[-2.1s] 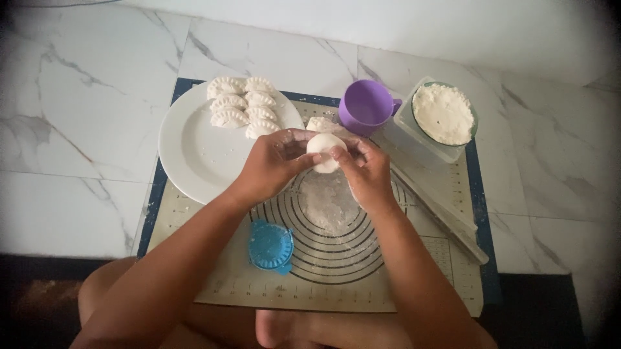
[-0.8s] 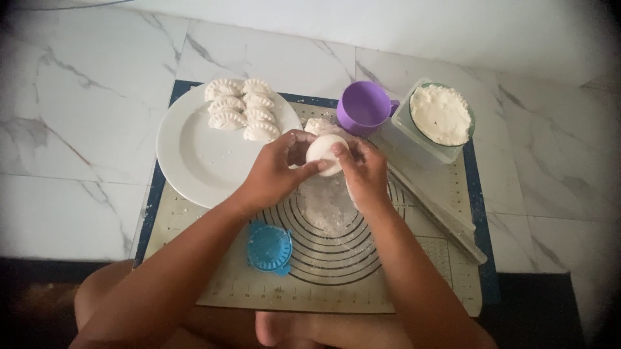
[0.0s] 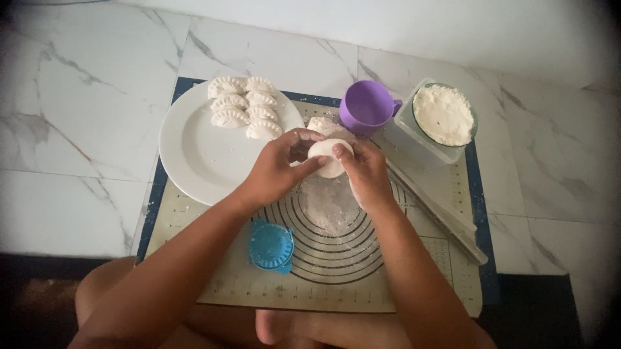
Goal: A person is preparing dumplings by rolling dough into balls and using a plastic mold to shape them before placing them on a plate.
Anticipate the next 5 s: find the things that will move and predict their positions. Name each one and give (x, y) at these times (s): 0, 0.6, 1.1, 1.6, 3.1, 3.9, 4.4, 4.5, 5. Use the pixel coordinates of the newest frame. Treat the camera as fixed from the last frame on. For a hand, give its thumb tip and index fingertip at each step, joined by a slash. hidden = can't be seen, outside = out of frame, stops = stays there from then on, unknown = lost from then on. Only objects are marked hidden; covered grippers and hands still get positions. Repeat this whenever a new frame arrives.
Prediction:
left hand: (325, 162)/(322, 140) (326, 163)/(323, 138) (329, 173)/(321, 144) (327, 167)/(319, 135) (322, 167)/(318, 131) (323, 163)/(314, 125) (325, 160)/(316, 129) (322, 160)/(314, 127) (325, 157)/(319, 140)

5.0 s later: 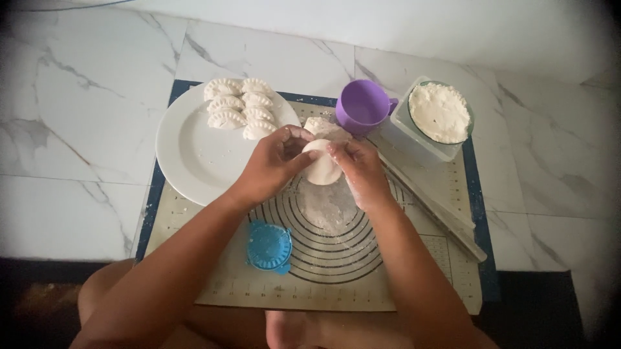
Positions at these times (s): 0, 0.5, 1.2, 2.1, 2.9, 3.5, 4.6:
left hand: (320, 156)/(315, 140) (321, 159)/(321, 138) (319, 160)/(320, 139) (324, 164)/(318, 130) (323, 163)/(319, 142) (322, 164)/(316, 129) (319, 168)/(313, 129)
right hand: (330, 148)/(327, 155) (333, 142)/(330, 149) (330, 146)/(327, 151) (333, 145)/(330, 145) (336, 140)/(332, 144) (330, 149)/(328, 150) (328, 144)/(326, 145)

